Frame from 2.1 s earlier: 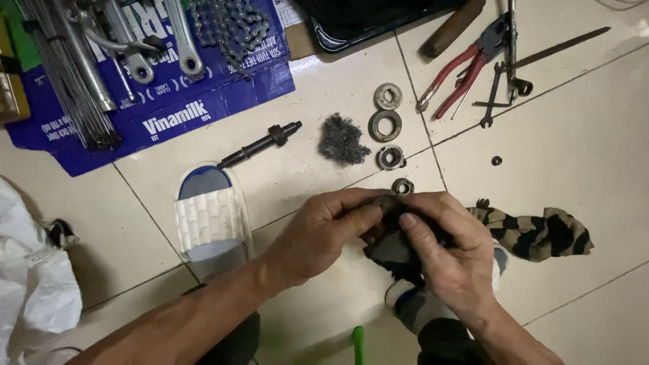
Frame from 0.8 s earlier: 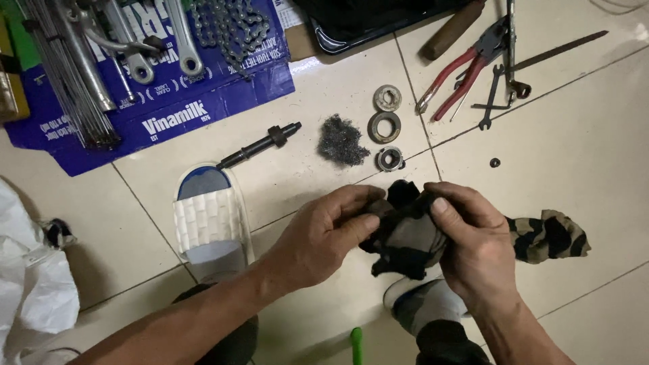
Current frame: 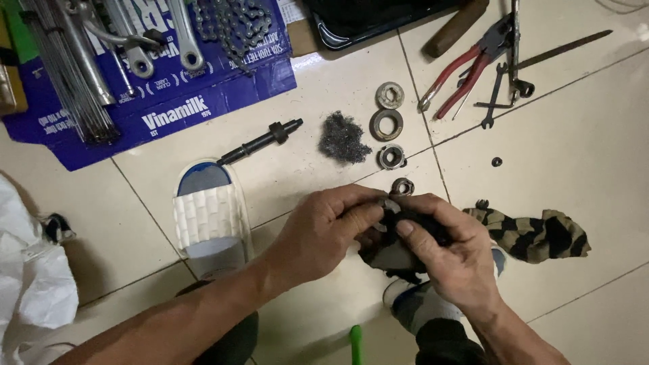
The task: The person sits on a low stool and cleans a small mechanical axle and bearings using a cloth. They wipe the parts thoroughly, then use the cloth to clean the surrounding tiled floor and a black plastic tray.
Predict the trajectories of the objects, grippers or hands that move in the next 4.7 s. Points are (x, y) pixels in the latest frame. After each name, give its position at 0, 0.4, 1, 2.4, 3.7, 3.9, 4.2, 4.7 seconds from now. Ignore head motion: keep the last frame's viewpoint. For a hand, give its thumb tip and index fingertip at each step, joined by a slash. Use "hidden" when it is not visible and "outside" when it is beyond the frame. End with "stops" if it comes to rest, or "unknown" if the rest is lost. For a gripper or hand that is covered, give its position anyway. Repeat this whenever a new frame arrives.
small dark camouflage rag: (396, 246) (386, 249) (384, 249) (388, 251) (381, 258) (373, 256) stops
dark metal sleeve ring: (385, 214) (379, 209) (376, 210) (384, 208) (362, 199) (361, 204) (364, 213) (389, 208)
left hand: (376, 213)/(392, 208) (374, 211)/(381, 211) (372, 212)/(380, 212) (373, 217)/(380, 207) (357, 201)/(355, 197) (355, 206)/(351, 204) (367, 220)/(366, 218) (292, 159)/(272, 121)
right hand: (403, 231)/(396, 205) (391, 218)/(388, 213) (384, 212)/(385, 198) (401, 222)/(397, 210) (386, 256)/(383, 219) (371, 246)/(383, 191) (370, 240)/(367, 202) (405, 218)/(392, 189)

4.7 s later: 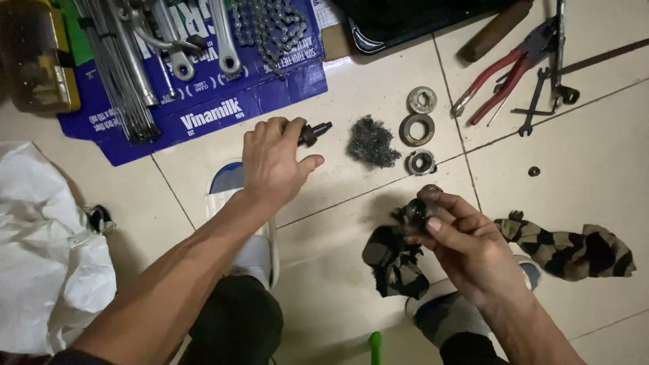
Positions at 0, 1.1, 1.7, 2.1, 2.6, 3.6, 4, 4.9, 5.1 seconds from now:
black metal axle: (302, 138) (376, 195) (386, 212) (388, 210) (356, 197) (352, 205) (352, 203) (354, 206) (355, 208)
dark metal sleeve ring: (417, 213) (442, 206) (411, 218) (409, 214) (367, 198) (363, 205) (361, 203) (365, 206) (367, 208)
left hand: (319, 159)/(302, 122) (383, 224)/(397, 186) (397, 241)/(410, 207) (399, 231)/(417, 203) (373, 208)/(372, 201) (375, 213)/(361, 216) (373, 210)/(360, 215) (375, 217)/(365, 210) (377, 224)/(366, 206)
right hand: (433, 225)/(420, 195) (443, 232)/(446, 188) (418, 246)/(418, 202) (415, 244)/(418, 202) (435, 202)/(448, 186) (423, 192)/(443, 172) (437, 167)/(439, 155) (427, 204)/(440, 182) (424, 206)/(439, 187)

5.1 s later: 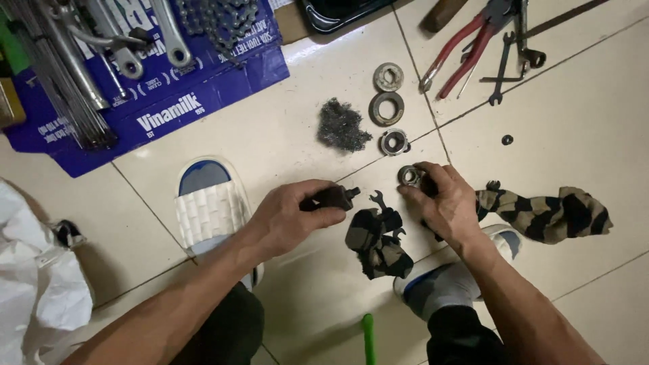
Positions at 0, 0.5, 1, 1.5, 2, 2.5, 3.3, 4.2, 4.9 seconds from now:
large dark metal ring: (386, 108) (386, 108) (386, 108) (386, 108) (386, 108) (386, 108) (386, 108) (397, 110) (340, 197)
left hand: (347, 214)/(337, 195) (344, 222)/(338, 192) (344, 222)/(338, 200) (341, 216)/(329, 200) (345, 215)/(331, 202) (345, 218)/(332, 202) (344, 216)/(331, 199) (341, 215)/(329, 197) (336, 224)/(320, 175)
right hand: (400, 188)/(414, 167) (363, 213)/(359, 193) (365, 218)/(362, 201) (408, 187)/(421, 174) (416, 170)/(422, 161) (399, 156)/(407, 144) (407, 157)/(414, 147) (375, 127)/(408, 98) (353, 217)/(345, 187)

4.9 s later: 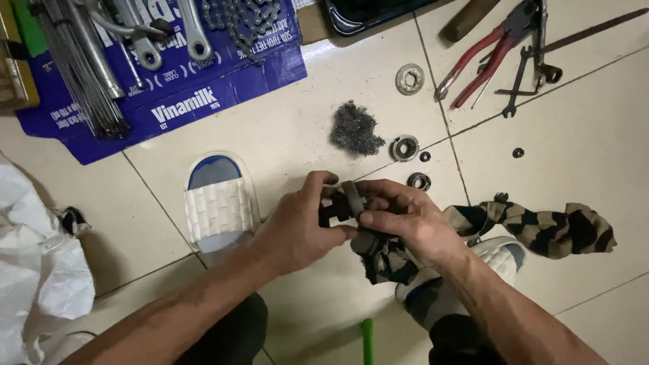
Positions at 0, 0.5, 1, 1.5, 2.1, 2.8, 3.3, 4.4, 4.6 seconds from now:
large dark metal ring: (353, 201) (348, 201) (346, 203) (343, 197) (341, 201) (342, 204) (342, 203) (349, 211) (346, 214)
silver metal disc cap: (410, 79) (410, 79) (406, 78) (382, 165) (353, 199) (359, 203) (354, 200) (362, 209) (360, 213)
small black nut: (425, 156) (425, 156) (425, 156) (425, 156) (425, 156) (427, 152) (387, 198) (370, 214) (368, 218)
left hand: (349, 227)/(333, 177) (364, 229)/(354, 169) (352, 237)/(356, 185) (352, 231)/(346, 177) (363, 235)/(353, 178) (358, 234)/(354, 189) (359, 229)/(353, 184) (355, 242)/(360, 198) (354, 243)/(358, 214)
right hand: (365, 221)/(357, 191) (365, 190)/(364, 169) (406, 93)/(415, 59) (390, 189)/(380, 161) (362, 224)/(360, 191) (413, 163)/(425, 147) (392, 205)/(388, 186) (375, 223)/(369, 212) (376, 230)/(372, 222)

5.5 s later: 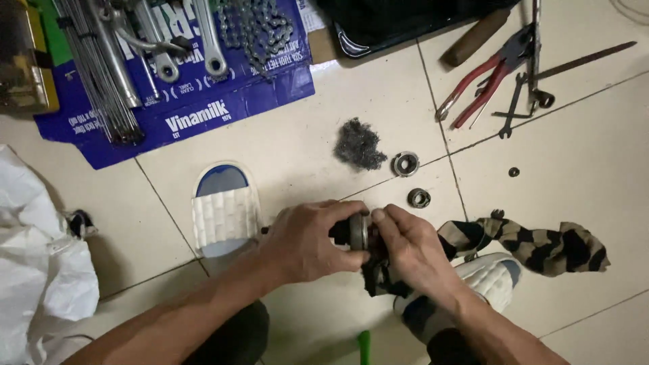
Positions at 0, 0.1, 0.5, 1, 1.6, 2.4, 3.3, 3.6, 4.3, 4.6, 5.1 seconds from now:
black metal axle: (335, 231) (331, 229) (332, 233) (333, 232) (335, 237) (336, 235) (341, 232) (340, 230) (337, 233) (337, 236) (329, 219)
large dark metal ring: (356, 232) (352, 228) (353, 233) (352, 232) (354, 238) (355, 234) (361, 232) (359, 228) (357, 232) (355, 236) (350, 218)
left hand: (367, 258)/(364, 201) (362, 253)/(357, 200) (358, 256)/(359, 211) (353, 255)/(358, 208) (354, 258)/(359, 211) (360, 257)/(364, 208) (368, 252)/(370, 202) (365, 250)/(365, 199) (364, 256)/(364, 207) (359, 257)/(363, 208) (366, 234)/(357, 204)
right hand: (379, 219)/(371, 235) (383, 221)/(368, 228) (375, 224)/(368, 250) (374, 236)/(367, 229) (370, 228)/(361, 242) (371, 236)/(366, 247) (378, 226)/(367, 242) (380, 235)/(370, 232) (372, 239)/(371, 231) (375, 236)/(367, 232) (479, 244)/(477, 222)

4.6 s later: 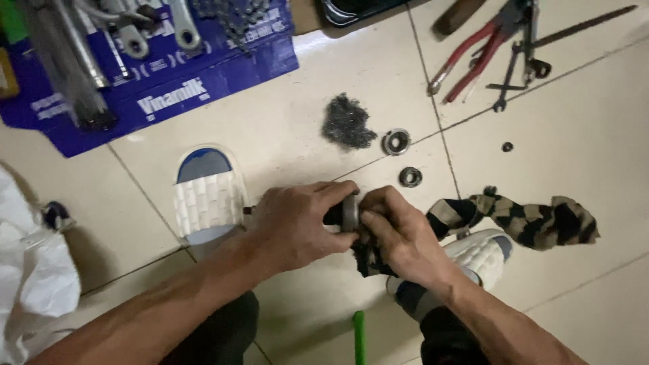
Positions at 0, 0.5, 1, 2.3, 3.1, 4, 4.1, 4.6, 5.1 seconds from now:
long camouflage cloth: (517, 218) (521, 218) (489, 211) (468, 198) (463, 205) (447, 208) (449, 212) (446, 209) (443, 212)
black metal axle: (329, 214) (319, 196) (370, 196) (384, 229) (360, 214) (376, 219) (369, 219) (376, 227) hidden
large dark metal ring: (348, 213) (343, 195) (393, 195) (415, 227) hidden hidden hidden hidden hidden
silver metal disc cap: (356, 213) (354, 196) (405, 199) hidden hidden hidden hidden hidden hidden
small black nut: (365, 205) (362, 195) (415, 198) hidden hidden hidden hidden hidden hidden
left hand: (352, 235)/(357, 184) (359, 211)/(350, 179) (391, 219)/(406, 189) (417, 253)/(418, 207) (379, 239)/(389, 222) (379, 241)/(384, 200) (390, 254)/(392, 220) (387, 257)/(379, 219) (377, 249)/(375, 219)
right hand: (369, 213)/(360, 209) (478, 219)/(476, 196) (476, 255)/(480, 234) (428, 197)/(421, 192) (424, 230)/(423, 212) (427, 226)/(426, 226) (432, 243)/(436, 235) (428, 234)/(434, 238) (419, 234)/(416, 228)

